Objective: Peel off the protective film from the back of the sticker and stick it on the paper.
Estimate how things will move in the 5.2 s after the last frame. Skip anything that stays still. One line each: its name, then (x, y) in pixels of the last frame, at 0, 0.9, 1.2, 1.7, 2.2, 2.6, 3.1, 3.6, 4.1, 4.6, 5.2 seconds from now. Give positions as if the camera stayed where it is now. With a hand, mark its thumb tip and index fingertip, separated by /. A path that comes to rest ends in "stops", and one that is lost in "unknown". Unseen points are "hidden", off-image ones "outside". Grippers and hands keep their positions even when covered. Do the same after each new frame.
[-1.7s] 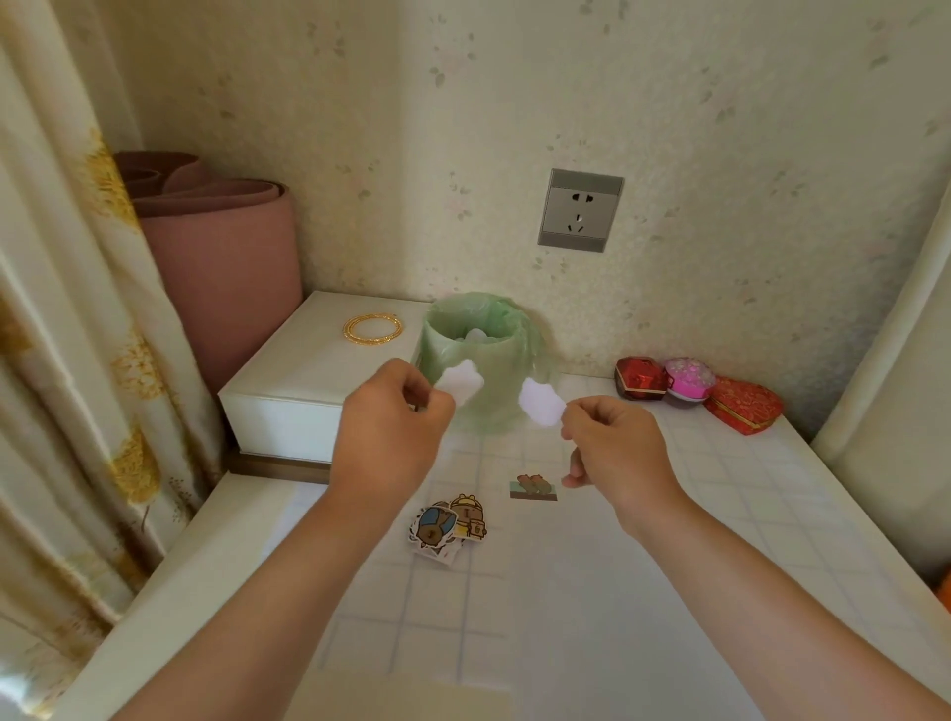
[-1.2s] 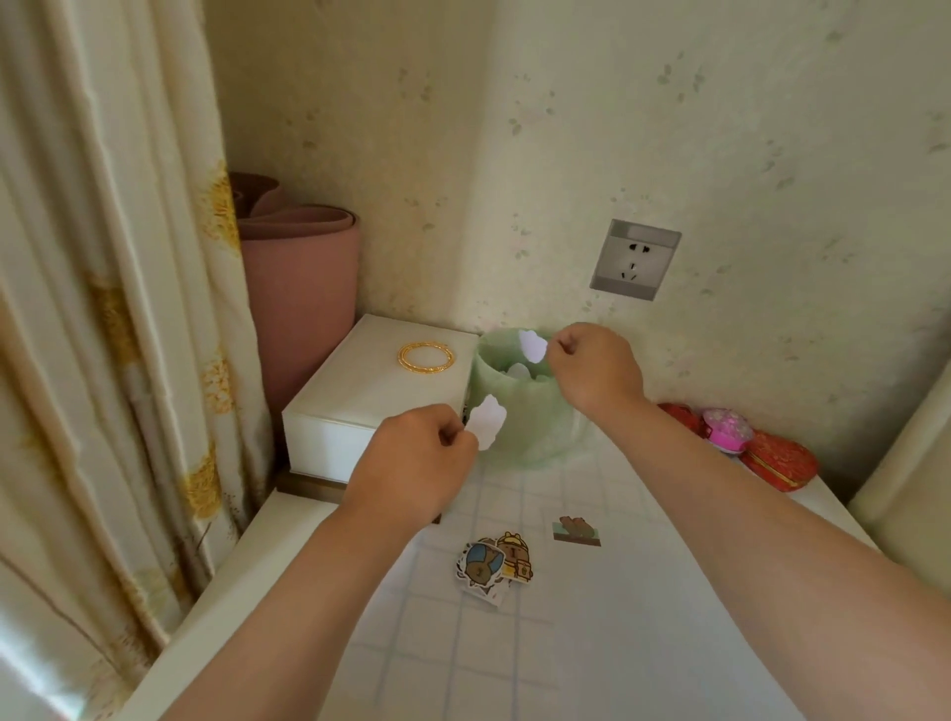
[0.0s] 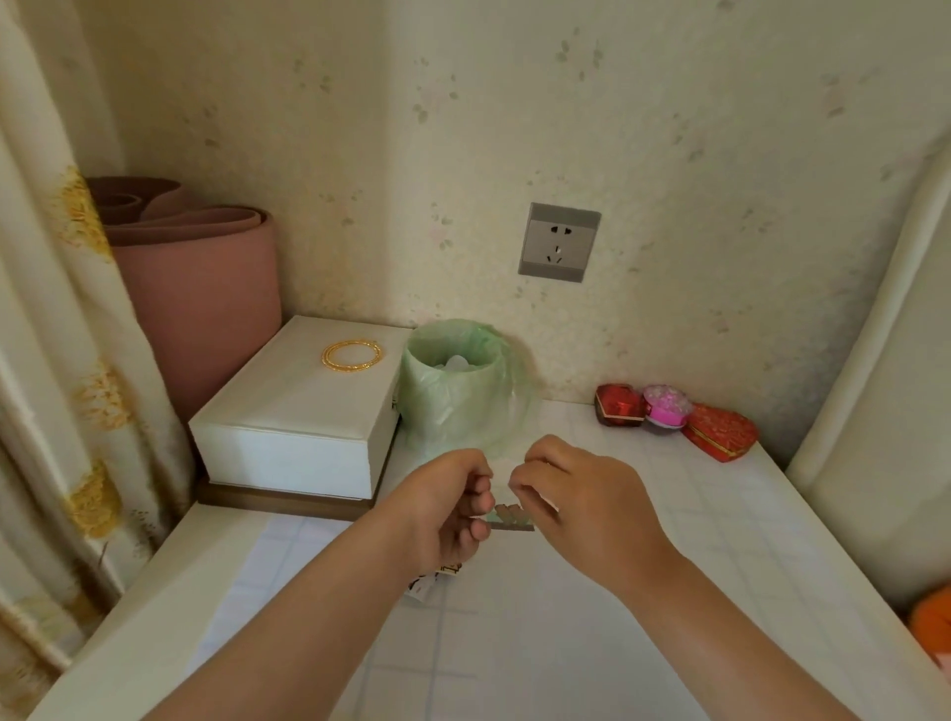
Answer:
capybara sticker with blue water: (486, 514) (545, 487) (553, 489) (566, 524) stops
left hand: (491, 484)/(481, 491) (525, 484)/(527, 492) (531, 478)/(532, 487) (535, 552)/(530, 509) (536, 554)/(531, 511) (534, 548)/(567, 512) (563, 566)/(558, 515) (588, 573)/(578, 518) (581, 559)/(550, 553) (591, 575)/(585, 519) (588, 577)/(581, 521)
right hand: (519, 482)/(519, 489) (567, 466)/(572, 457) (572, 469)/(565, 476) (571, 504)/(576, 513) (564, 507)/(570, 515) (563, 510)/(568, 516) (582, 509)/(587, 468) (594, 552)/(567, 537) (597, 554)/(575, 536) (578, 508)/(576, 512) (586, 511)/(578, 511)

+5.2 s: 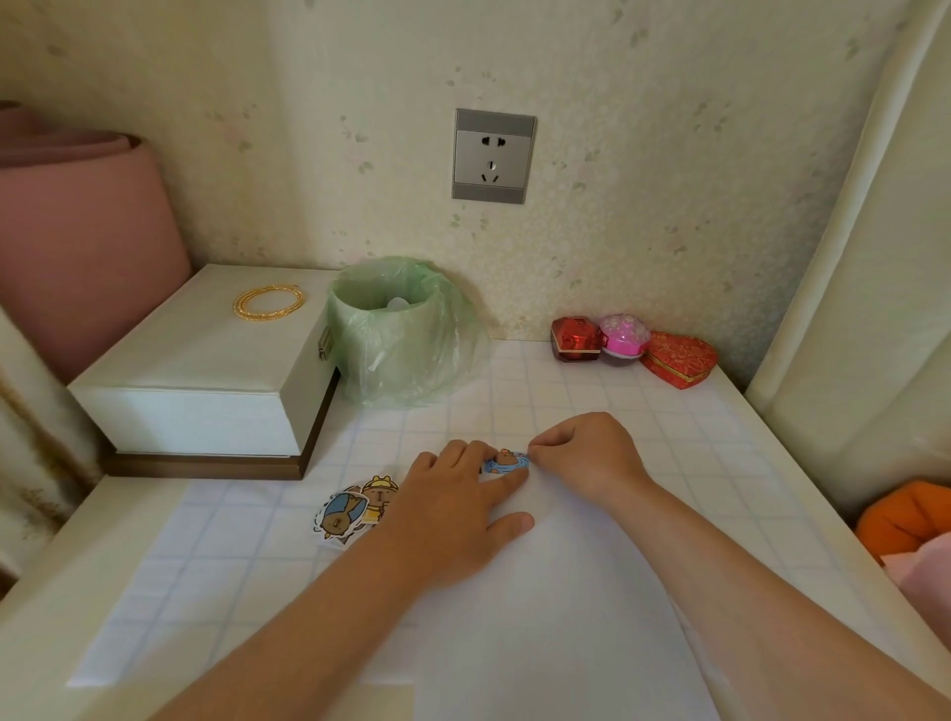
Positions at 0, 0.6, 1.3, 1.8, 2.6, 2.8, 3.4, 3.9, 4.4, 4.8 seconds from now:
capybara sticker with green crocodile: hidden hidden hidden hidden hidden hidden (334, 517) (334, 517) (342, 517) (317, 488)
capybara sticker with blue outfit: (342, 514) (342, 514) (342, 514) (342, 514) (338, 508) (327, 509) (298, 492) (285, 520) (282, 524) (280, 529)
capybara sticker with yellow hat: (377, 497) (377, 497) (377, 497) (377, 497) (347, 515) (337, 521) (335, 508) (340, 508) (360, 510) (345, 512)
left hand: (528, 514)/(528, 458) (528, 513)/(529, 457) (526, 516)/(526, 458) (494, 486)/(481, 487) (349, 517)/(354, 482) (345, 521)/(345, 501) (303, 507)/(315, 470) (298, 528)/(302, 503) (352, 495)/(344, 487) (327, 471)/(324, 494)
right hand: (536, 448)/(527, 449) (544, 474)/(524, 456) (547, 473)/(534, 466) (549, 474)/(546, 480) (365, 522)/(367, 492) (364, 523)/(359, 493) (371, 498)/(358, 475) (353, 502)/(344, 501) (368, 526)/(356, 500) (346, 524)/(338, 505)

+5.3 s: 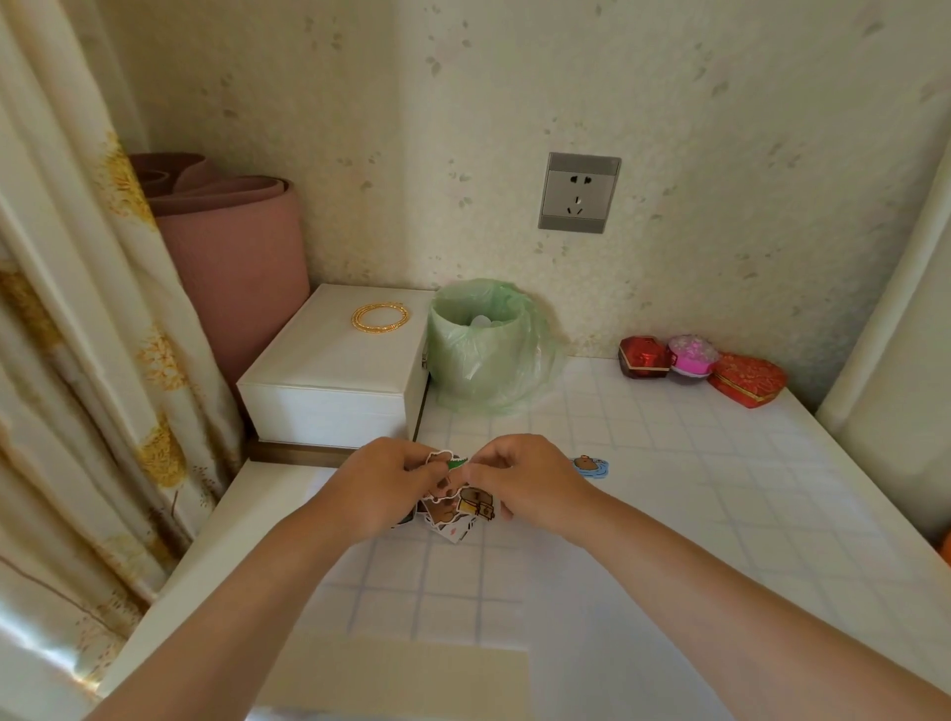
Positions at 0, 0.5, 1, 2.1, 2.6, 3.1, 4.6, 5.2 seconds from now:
capybara sticker with green crocodile: (449, 465) (440, 450) (474, 445) (572, 426) (570, 420) stops
left hand: (448, 454)/(453, 485) (435, 440)/(439, 462) (476, 436)/(476, 441) (572, 426)/(577, 436) (571, 419)/(577, 430) (571, 422)/(575, 434) (575, 419)/(576, 428) (571, 416)/(574, 425)
right hand: (459, 467)/(462, 474) (466, 461)/(465, 446) (496, 437)/(490, 445) (589, 422)/(578, 426) (593, 413)/(582, 421) (583, 430)/(578, 437) (590, 413)/(582, 432) (588, 414)/(583, 430)

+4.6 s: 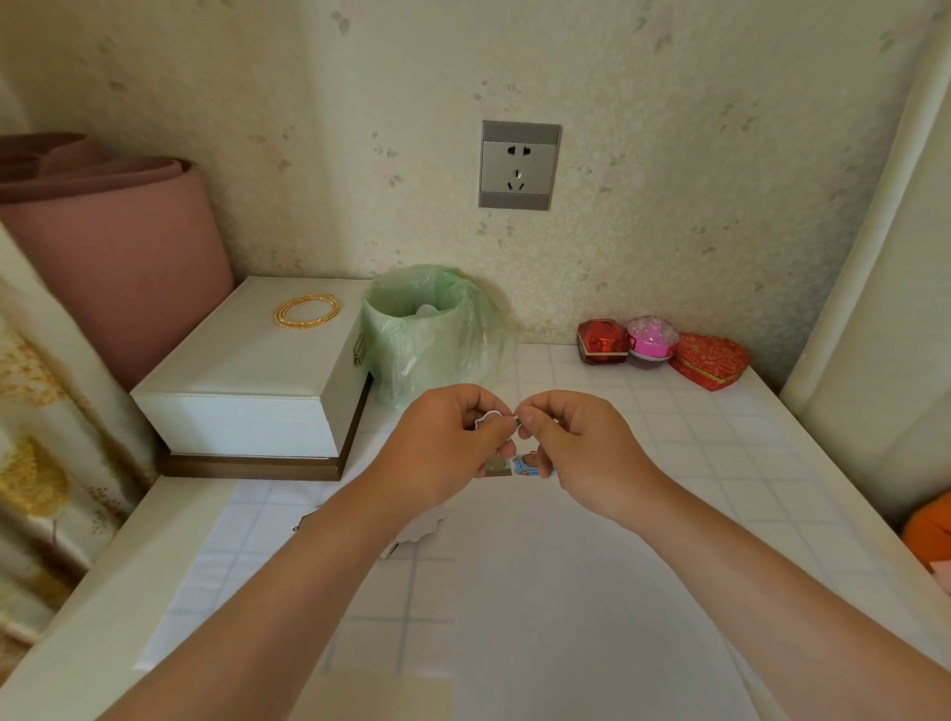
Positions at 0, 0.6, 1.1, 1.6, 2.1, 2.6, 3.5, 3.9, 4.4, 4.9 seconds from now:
capybara sticker with green crocodile: (498, 419) (493, 418) (494, 424) (488, 418) (490, 424) (498, 410) (392, 346) (363, 340) (370, 341) (466, 420)
white sticker backing film: hidden hidden hidden hidden hidden (517, 413) (474, 362) (427, 288) hidden hidden
left hand: (509, 417)/(511, 426) (505, 414)/(508, 423) (508, 421)/(512, 430) (501, 414)/(506, 422) (505, 421)/(508, 426) (504, 402)/(493, 394) (363, 361)/(372, 374) (340, 358)/(345, 372) (347, 358)/(357, 375) (463, 406)/(464, 418)
right hand: (528, 408)/(518, 431) (525, 410)/(519, 428) (525, 420)/(515, 438) (519, 412)/(512, 424) (520, 418)/(514, 431) (525, 407)/(516, 422) (505, 363)/(493, 373) (449, 285)/(446, 300) (425, 308)/(404, 294) (487, 408)/(489, 402)

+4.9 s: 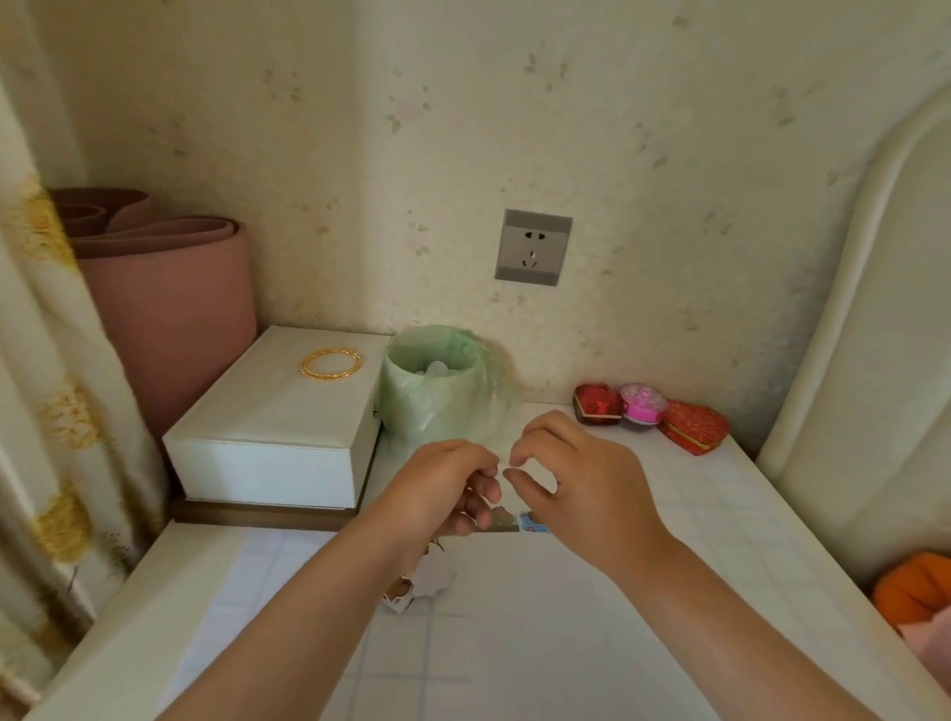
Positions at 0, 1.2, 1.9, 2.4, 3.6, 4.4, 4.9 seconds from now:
capybara sticker with green crocodile: (493, 479) (557, 484) (564, 485) (579, 517) (584, 527) stops
left hand: (490, 465)/(492, 477) (550, 482)/(543, 496) (569, 468)/(553, 498) (572, 504)/(562, 515) (562, 572)/(555, 510) (563, 569)/(577, 512) (564, 547)/(578, 531)
right hand: (512, 468)/(515, 463) (564, 484)/(563, 493) (584, 486)/(577, 486) (585, 500)/(586, 505) (582, 514)/(586, 519) (578, 513)/(584, 519) (587, 507)/(607, 482)

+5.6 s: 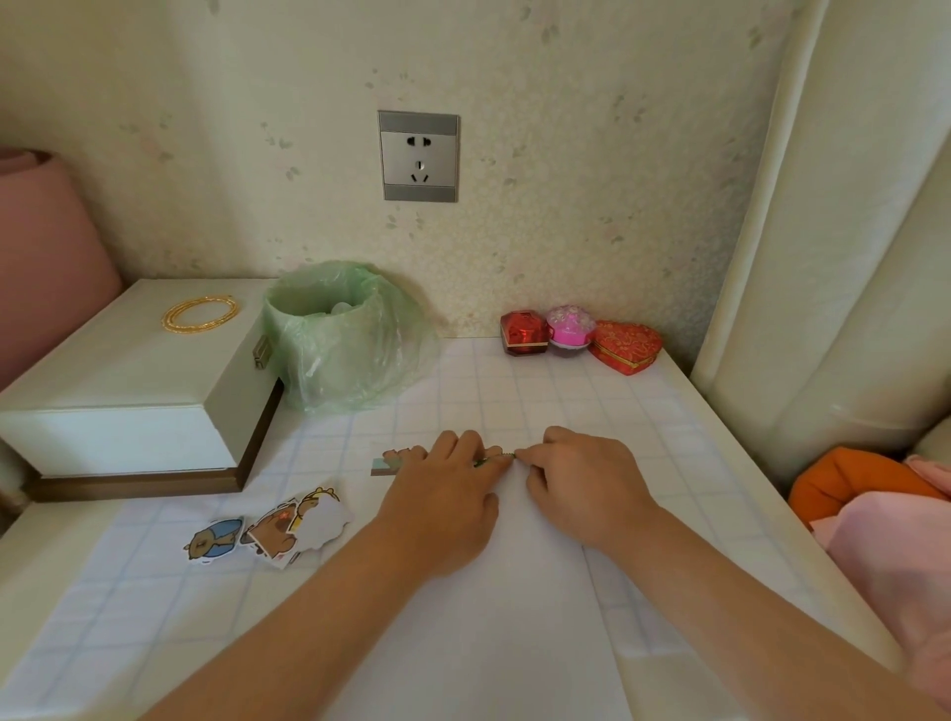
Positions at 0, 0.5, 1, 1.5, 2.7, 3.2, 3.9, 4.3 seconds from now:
capybara sticker with blue outfit: (215, 540) (215, 540) (215, 540) (215, 540) hidden (207, 542) (233, 534) (239, 532)
capybara sticker with yellow hat: (309, 504) (309, 504) (309, 504) (309, 504) (309, 504) (304, 512) (341, 472) (300, 487)
white-backed die-cut sticker: (321, 522) (321, 522) (321, 522) (321, 522) (321, 522) (316, 523) (308, 484) (285, 497)
left hand: (492, 485)/(507, 447) (502, 483)/(509, 442) (475, 466)/(480, 472) (480, 477)/(477, 473) (291, 476)/(319, 475) (214, 561)/(233, 518) (221, 540)/(253, 508) (244, 485)/(257, 484)
right hand: (528, 458)/(506, 443) (537, 467)/(516, 445) (541, 469)/(535, 471) (538, 469)/(532, 473) (358, 495)/(342, 479) (270, 546)/(268, 479) (321, 481)/(323, 503) (274, 506)/(251, 502)

